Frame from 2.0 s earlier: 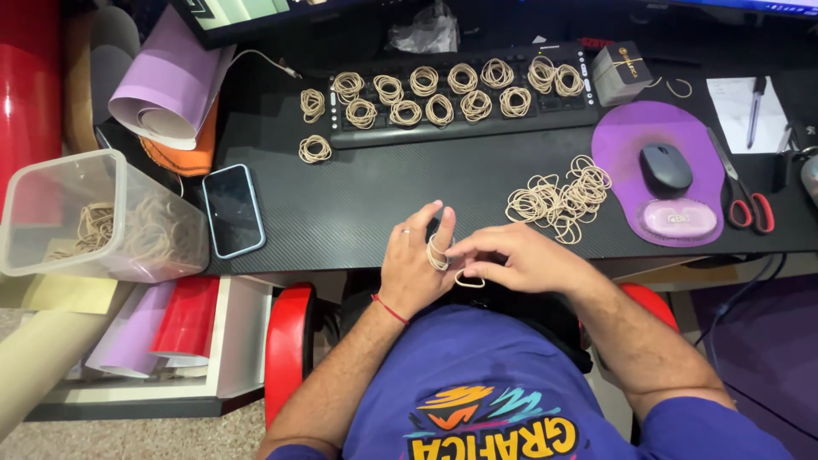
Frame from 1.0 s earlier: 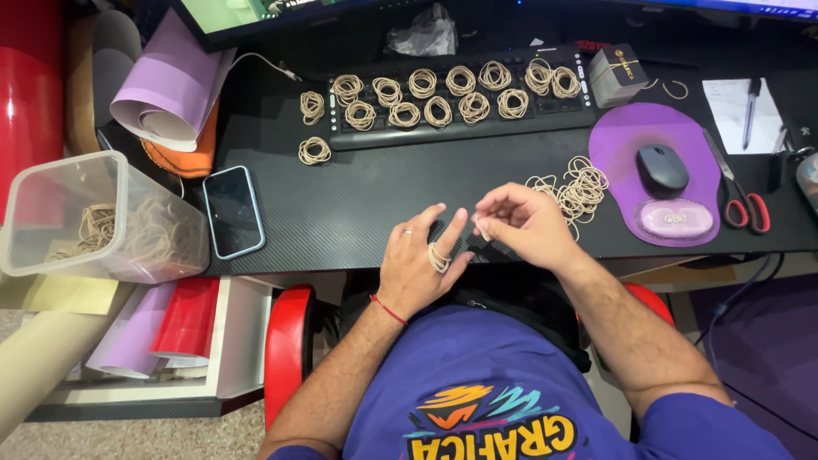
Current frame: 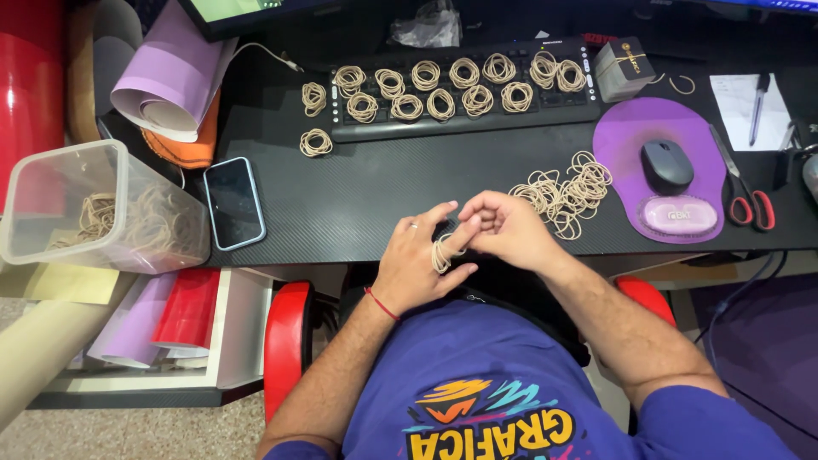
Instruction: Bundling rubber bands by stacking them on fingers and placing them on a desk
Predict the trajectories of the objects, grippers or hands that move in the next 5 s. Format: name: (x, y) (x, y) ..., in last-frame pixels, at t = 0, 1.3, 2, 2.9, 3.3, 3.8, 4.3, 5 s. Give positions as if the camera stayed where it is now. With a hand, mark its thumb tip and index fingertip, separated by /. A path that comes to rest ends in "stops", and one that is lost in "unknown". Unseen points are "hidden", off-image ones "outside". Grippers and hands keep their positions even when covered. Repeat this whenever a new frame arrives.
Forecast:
right hand: (464, 240)/(461, 215) (495, 217)/(495, 216) (481, 239)/(477, 235) (526, 192)/(528, 188) (512, 200)/(506, 191) (461, 246)/(453, 238) (498, 214)/(493, 202) (533, 195)/(531, 188)

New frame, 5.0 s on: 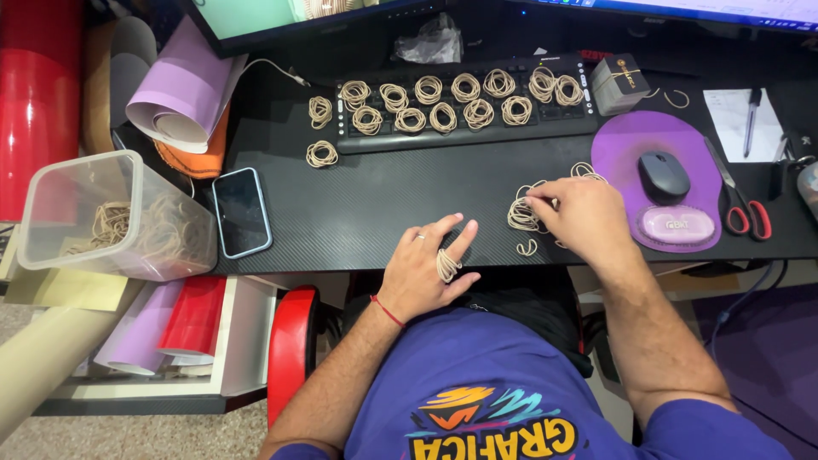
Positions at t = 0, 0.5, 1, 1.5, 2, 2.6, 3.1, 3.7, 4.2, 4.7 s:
tan rubber band: hidden (517, 211) (487, 235) (482, 236) (472, 240) (484, 231) (476, 266) (468, 286) (483, 230) (453, 253)
left hand: (477, 274)/(477, 224) (477, 274)/(478, 224) (476, 274)/(481, 227) (477, 274)/(481, 228) (475, 273)/(481, 233) (471, 272)/(475, 230) (469, 269)/(463, 240) (464, 266)/(466, 222) (471, 270)/(473, 228) (477, 279)/(472, 224)
right hand: (534, 202)/(532, 196) (523, 205)/(517, 199) (484, 233)/(478, 226) (484, 234)/(485, 226) (483, 236)/(478, 230) (487, 225)/(485, 218) (469, 256)/(471, 253) (461, 276)/(461, 275) (479, 225)/(479, 215) (459, 248)/(454, 247)

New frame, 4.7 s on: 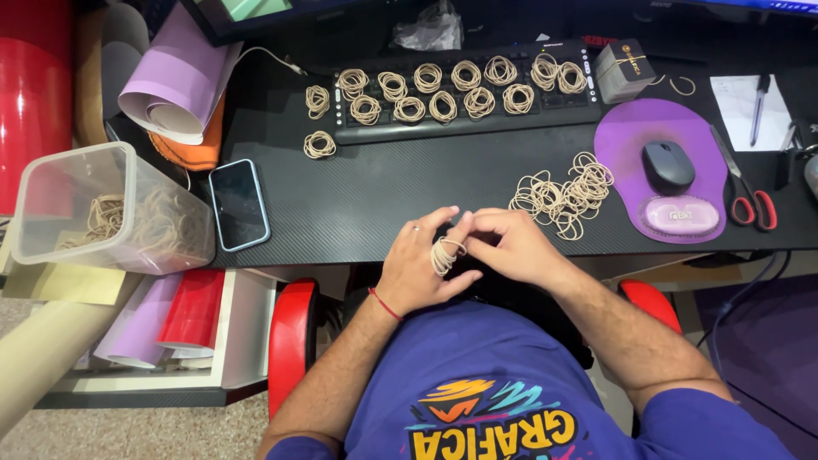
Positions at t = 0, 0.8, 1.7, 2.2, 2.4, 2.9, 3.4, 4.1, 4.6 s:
bundle of tan rubber bands: (442, 257) (443, 246) (447, 241) (450, 239) (449, 239) (446, 245) (444, 246) stops
left hand: (477, 272)/(472, 217) (475, 287)/(469, 205) (402, 248)/(475, 212) (427, 243)/(475, 214) (442, 246)/(476, 216) (474, 259)/(479, 218) (469, 254)/(477, 218) (460, 254)/(477, 223) (458, 254)/(475, 226)
right hand: (459, 240)/(453, 239) (455, 261)/(453, 254) (459, 247)/(462, 249) (462, 248)/(462, 247) (461, 251)/(459, 248) stops

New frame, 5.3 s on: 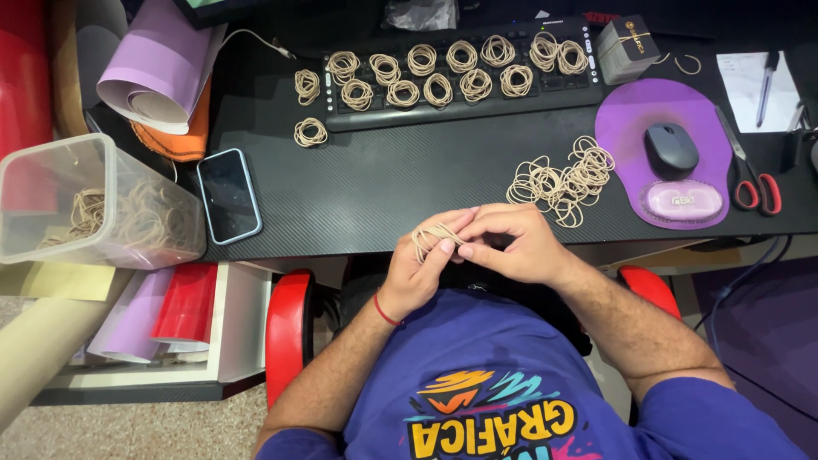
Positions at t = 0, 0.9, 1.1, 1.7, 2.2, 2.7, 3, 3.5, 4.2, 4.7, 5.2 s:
bundle of tan rubber bands: (435, 239) (431, 238) (427, 236) (466, 280) (468, 285) (478, 277) (481, 281) (482, 271) (482, 295) (490, 301) (490, 279)
left hand: (451, 239)/(470, 215) (454, 238)/(470, 215) (448, 236)/(466, 214) (492, 314)/(468, 313) (488, 319)/(468, 318) (472, 290)/(475, 298) (474, 284)/(478, 303) (475, 280)/(480, 296) (470, 291)/(473, 317) (484, 295)/(481, 320) (483, 282)/(473, 308)
right hand: (457, 247)/(455, 242) (456, 245)/(453, 242) (461, 241)/(458, 235) (473, 288)/(447, 264) (482, 294)/(461, 269) (487, 284)/(489, 277) (486, 280)/(491, 277) (486, 267)/(494, 263) (507, 313)/(500, 297) (507, 316)/(512, 316) (507, 276)/(502, 284)

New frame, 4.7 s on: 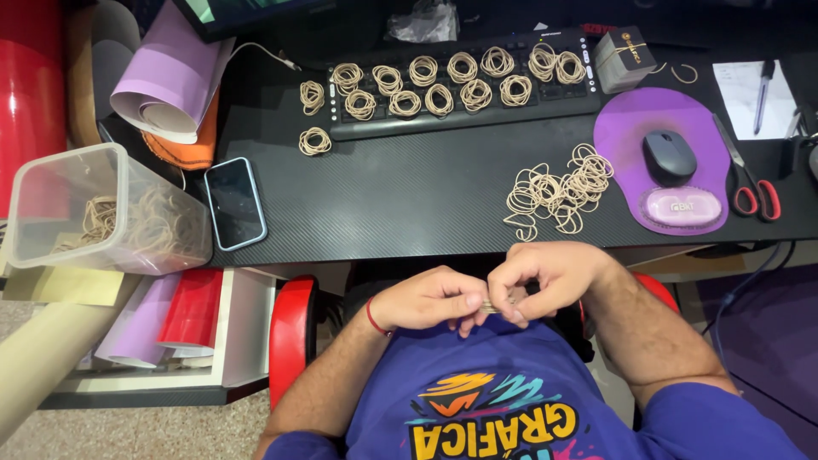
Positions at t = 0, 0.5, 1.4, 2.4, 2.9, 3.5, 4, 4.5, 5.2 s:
bundle of tan rubber bands: (489, 305) (489, 283) (491, 283) (497, 289) (492, 279) (368, 147) (365, 154) stops
left hand: (484, 299)/(481, 325) (483, 286)/(473, 312) (485, 293)/(475, 303) (491, 303)/(475, 312) (481, 289)/(475, 301) (374, 161)/(363, 164) (370, 175)/(354, 155) (453, 237)/(450, 215) (451, 237)/(449, 220)
right hand: (506, 320)/(511, 320) (506, 280)/(501, 289) (507, 270)/(505, 280) (512, 277)/(508, 284) (510, 272)/(507, 281) (540, 216)/(532, 206) (577, 204)/(562, 191) (524, 212)/(529, 199) (540, 206)/(543, 201)

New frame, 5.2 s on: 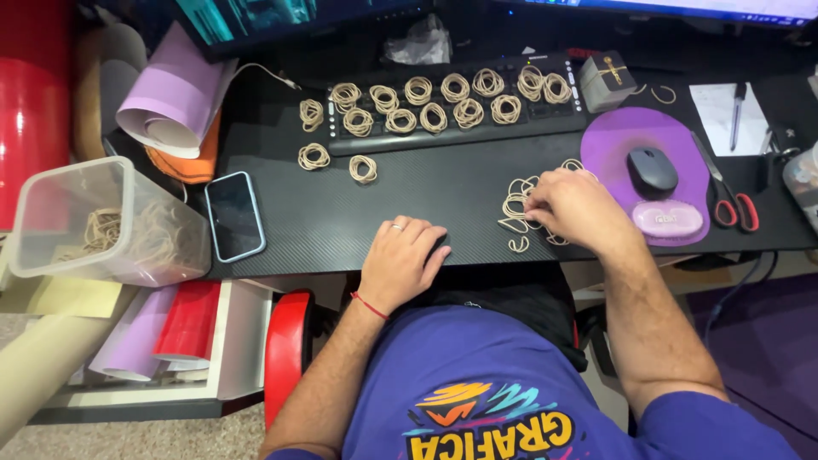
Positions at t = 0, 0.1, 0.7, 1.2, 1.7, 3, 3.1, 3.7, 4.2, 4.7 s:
tan rubber band: hidden hidden hidden hidden (480, 198) (422, 257) stops
tan rubber band: hidden hidden hidden hidden hidden hidden hidden hidden (525, 189) (461, 233)
left hand: (446, 248)/(444, 231) (445, 248)/(445, 231) (445, 248)/(443, 231) (447, 248)/(445, 232) (453, 253)/(456, 220) (456, 266)/(444, 210) (457, 266)/(443, 209) (456, 266)/(444, 209) (456, 265)/(452, 213) (462, 276)/(468, 228)
right hand: (532, 218)/(535, 213) (530, 218)/(536, 213) (535, 216)/(540, 212) (538, 212)/(543, 211) (497, 206)/(494, 206) (538, 214)/(541, 205) (537, 215)/(539, 213) (534, 210)/(538, 210) (527, 197)/(518, 190) (471, 228)/(466, 213)

